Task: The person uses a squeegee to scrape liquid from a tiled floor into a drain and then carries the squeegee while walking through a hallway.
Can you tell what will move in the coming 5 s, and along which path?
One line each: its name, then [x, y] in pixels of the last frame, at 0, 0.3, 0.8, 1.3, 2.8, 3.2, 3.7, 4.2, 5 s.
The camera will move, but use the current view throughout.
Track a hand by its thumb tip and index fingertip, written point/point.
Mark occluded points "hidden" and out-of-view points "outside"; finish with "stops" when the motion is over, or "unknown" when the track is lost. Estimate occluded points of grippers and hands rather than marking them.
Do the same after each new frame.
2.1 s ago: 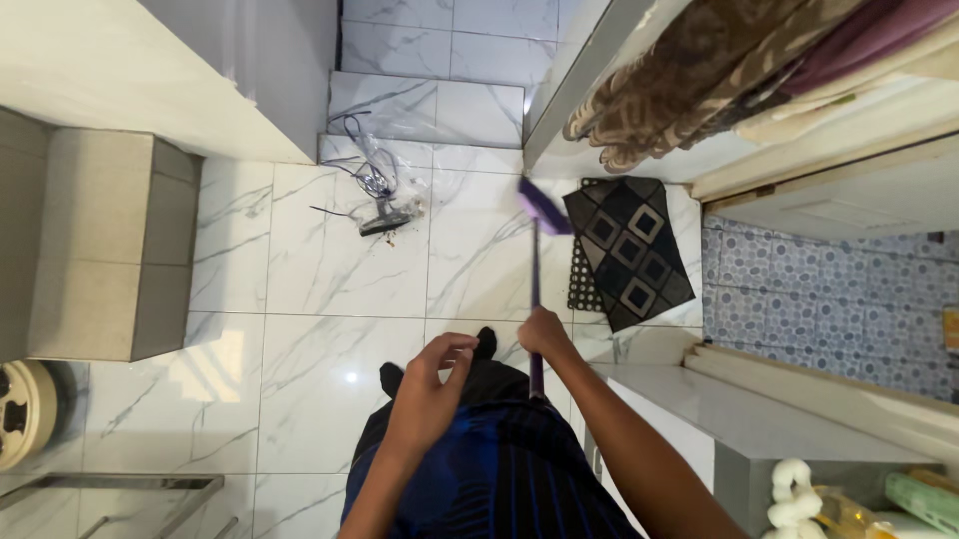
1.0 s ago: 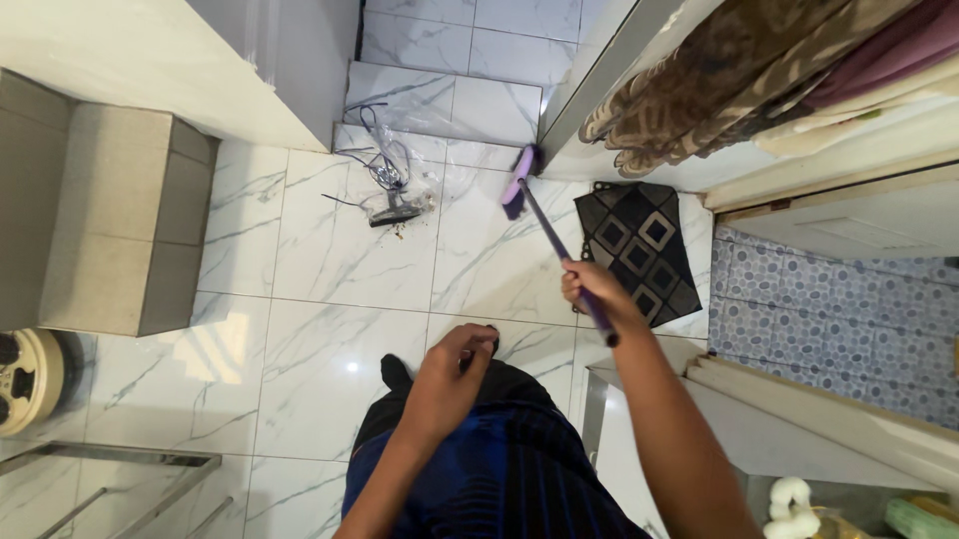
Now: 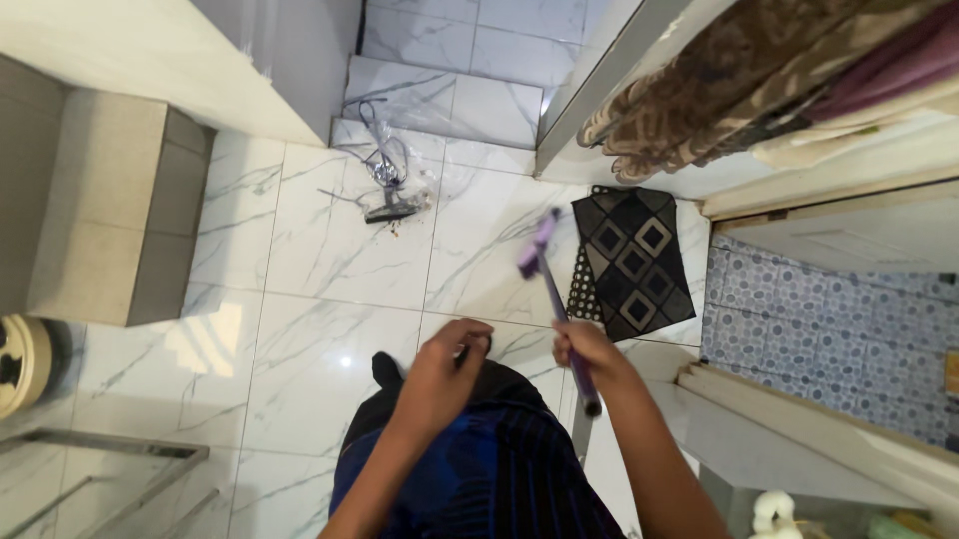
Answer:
purple broom: [554, 299] [515, 218] [509, 229] [420, 354] [376, 276] [405, 176] [382, 184] [431, 270] [431, 227]
tangled dark cord: [384, 163] [384, 163] [384, 163] [384, 163] [384, 163] [267, 155] [273, 106] [366, 82] [366, 82]
black oblong piece: [390, 214] [390, 214] [390, 214] [390, 214] [390, 214] [372, 180] [343, 122] [399, 116] [399, 116]
clear plastic wrapper: [409, 160] [409, 160] [409, 160] [409, 160] [409, 160] [346, 97] [343, 73] [403, 65] [403, 65]
left hand: [484, 339]/[487, 327] [463, 334]/[466, 323] [462, 334]/[464, 323] [477, 383]/[482, 366] [214, 383]/[221, 367] [249, 353]/[256, 338] [263, 349]/[269, 334] [273, 335]/[278, 320] [284, 400]/[290, 381]
right hand: [555, 321]/[564, 335] [523, 234]/[530, 242] [519, 270]/[525, 280] [495, 428]/[494, 412] [401, 275]/[405, 273] [440, 175]/[439, 173] [423, 200]/[430, 194] [474, 270]/[462, 256] [466, 265]/[470, 250]

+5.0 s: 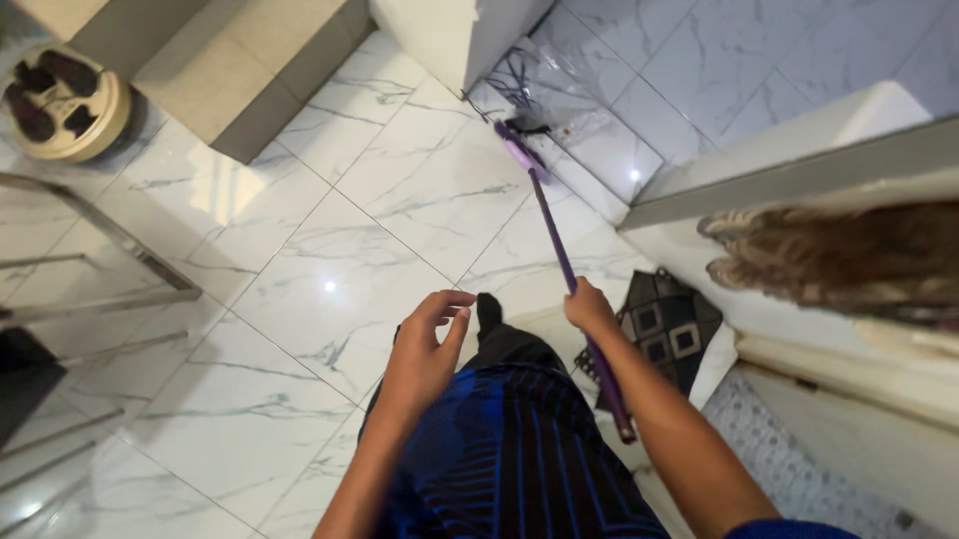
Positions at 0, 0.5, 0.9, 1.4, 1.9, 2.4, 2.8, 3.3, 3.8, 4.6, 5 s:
purple broom: [559, 249] [577, 397] [580, 423] [633, 273] [652, 348] [636, 367] [670, 229] [670, 239] [471, 328] [619, 168] [571, 223]
left hand: [465, 311]/[468, 299] [459, 356]/[466, 347] [520, 368]/[527, 356] [584, 341]/[588, 330] [610, 307]/[613, 300] [611, 302]/[613, 295] [621, 272]/[622, 262] [605, 292]/[600, 280] [534, 327]/[530, 315] [531, 266]/[529, 260] [504, 273]/[503, 265]
right hand: [567, 297]/[575, 287] [591, 408]/[582, 419] [593, 424]/[594, 437] [634, 286]/[627, 288] [673, 372]/[656, 372] [629, 359]/[634, 383] [683, 227]/[674, 242] [673, 256]/[688, 273] [518, 352]/[512, 343] [639, 200]/[644, 204] [594, 244]/[602, 247]

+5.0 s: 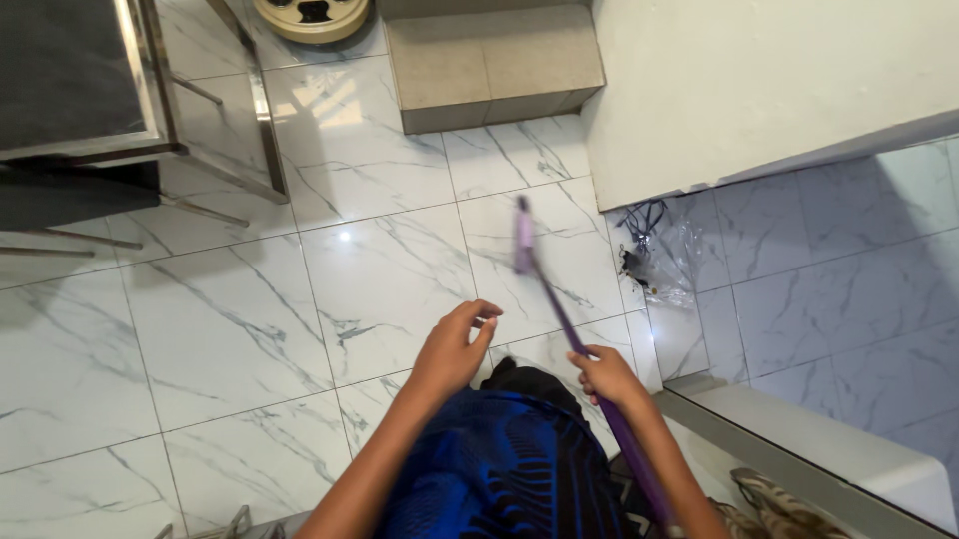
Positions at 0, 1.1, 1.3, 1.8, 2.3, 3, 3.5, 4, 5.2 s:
purple broom: [565, 322] [587, 320] [564, 328] [388, 236] [526, 166] [623, 266] [576, 266] [404, 240] [384, 205]
tangled dark cord: [643, 222] [643, 222] [643, 222] [643, 222] [643, 222] [609, 176] [594, 198] stops
left hand: [495, 321]/[498, 313] [434, 332]/[441, 322] [430, 334]/[437, 324] [338, 295]/[346, 285] [424, 227]/[425, 221] [563, 198]/[564, 193] [515, 213]/[514, 206] [417, 244]/[420, 235] [281, 275]/[288, 266]
right hand: [571, 353]/[574, 361] [581, 338]/[586, 349] [558, 348]/[561, 356] [401, 254]/[405, 257] [533, 181]/[535, 188] [621, 288]/[621, 290] [570, 281]/[574, 292] [451, 300]/[449, 287] [431, 253]/[433, 255]

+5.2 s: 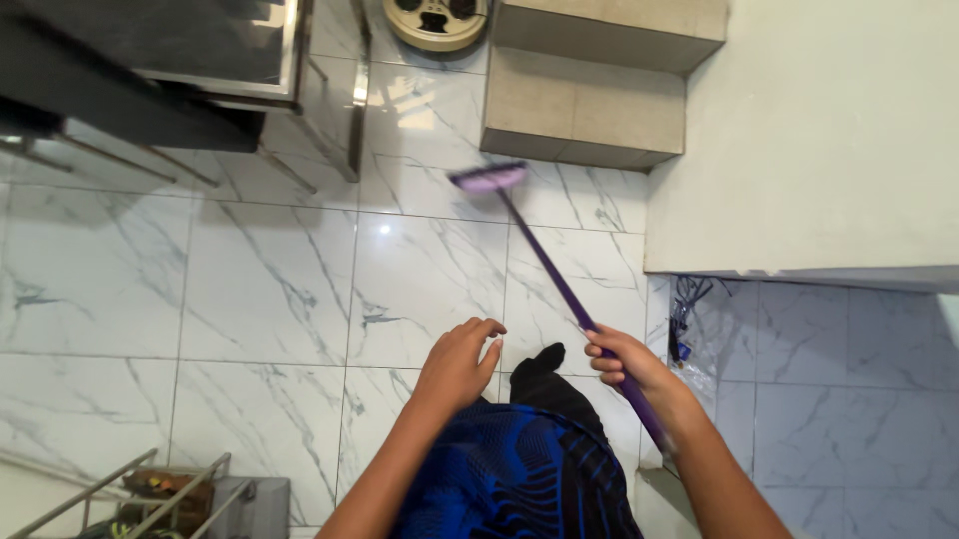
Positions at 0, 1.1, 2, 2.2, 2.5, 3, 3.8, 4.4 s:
purple broom: [554, 274] [629, 343] [706, 362] [721, 357] [742, 385] [678, 398] [719, 373] [639, 391]
tangled dark cord: [686, 299] [686, 299] [686, 299] [751, 277] [912, 299] stops
black oblong piece: [674, 341] [674, 341] [674, 341] [713, 323] [826, 321] stops
left hand: [498, 343]/[500, 333] [553, 315]/[554, 305] [767, 358]/[765, 349] [797, 357]/[798, 349] [820, 352]/[821, 349] [837, 361]/[834, 359] [845, 323]/[842, 324] [838, 354]/[833, 356]
right hand: [599, 331]/[593, 331] [677, 413]/[668, 402] [680, 374]/[680, 379] [700, 368]/[693, 374] [726, 406]/[709, 414] [659, 416]/[648, 422] [701, 381]/[689, 387] [626, 391]/[617, 411]

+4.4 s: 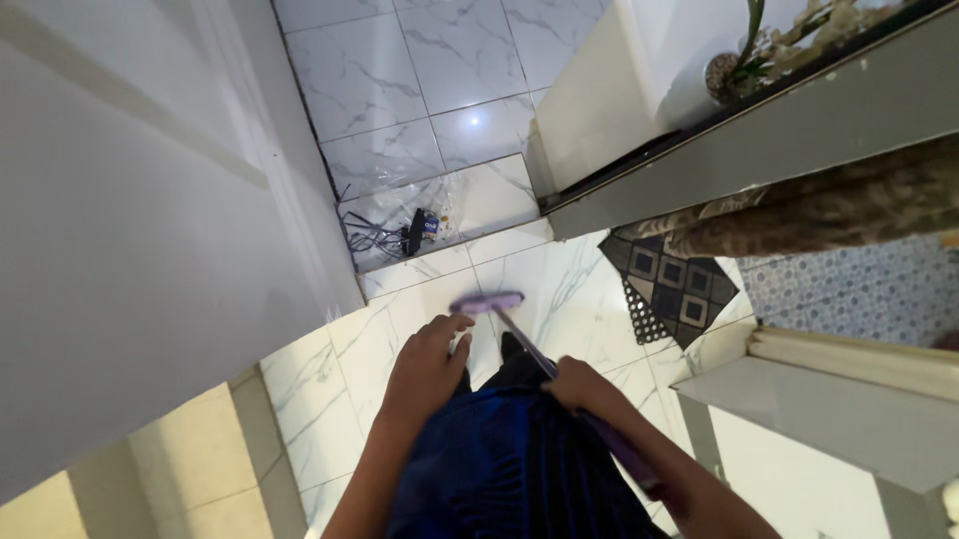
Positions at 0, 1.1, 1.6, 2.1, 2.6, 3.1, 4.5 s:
purple broom: [536, 356] [597, 353] [526, 249] [491, 153] [520, 101] [526, 89] [452, 69]
clear plastic wrapper: [427, 205] [427, 205] [427, 205] [427, 205] [427, 205] [427, 205] [412, 20]
small blue packet: [430, 223] [430, 223] [430, 223] [430, 223] [430, 223] [430, 223] [334, 24]
left hand: [469, 338]/[469, 325] [464, 329]/[467, 316] [433, 290]/[437, 278] [436, 176]/[434, 168] [454, 71]/[453, 70] [455, 37]/[454, 44] [415, 9]/[415, 16]
right hand: [542, 383]/[562, 376] [613, 391]/[616, 392] [529, 268]/[540, 281] [516, 177]/[523, 193] [539, 112]/[551, 128] [549, 105]/[561, 113] [463, 80]/[472, 93]

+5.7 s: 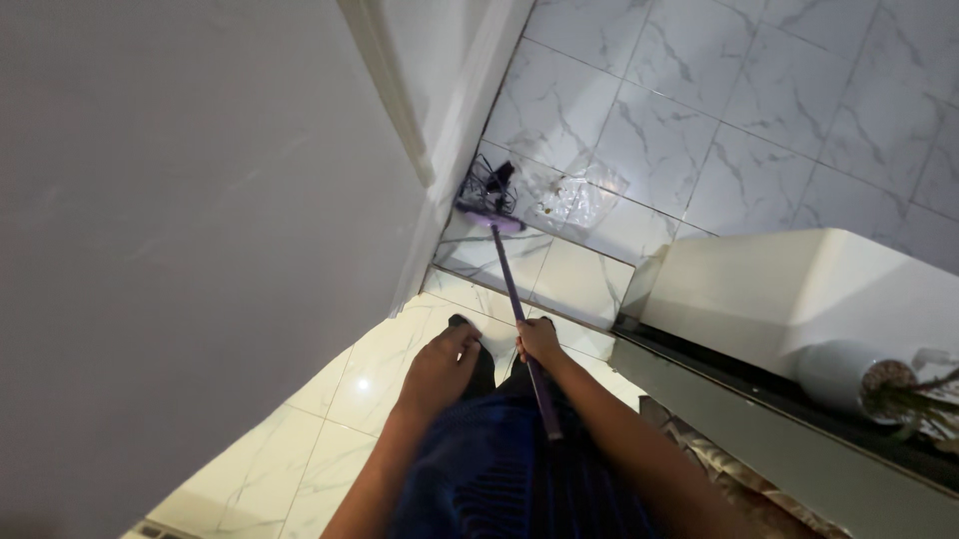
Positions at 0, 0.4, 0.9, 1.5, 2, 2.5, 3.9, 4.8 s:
purple broom: [514, 299] [512, 350] [521, 285] [541, 359] [540, 359] [584, 317] [620, 303] [573, 281]
left hand: [475, 346]/[476, 337] [479, 369]/[482, 358] [451, 385]/[453, 374] [496, 387]/[495, 375] [579, 428]/[570, 416] [630, 416]/[619, 398] [616, 427]/[609, 413] [589, 416]/[580, 407]
right hand: [518, 320]/[517, 334] [528, 363]/[526, 372] [522, 296]/[521, 307] [579, 392]/[569, 372] [554, 373]/[556, 373] [604, 326]/[589, 316] [644, 316]/[654, 319] [595, 293]/[599, 285]

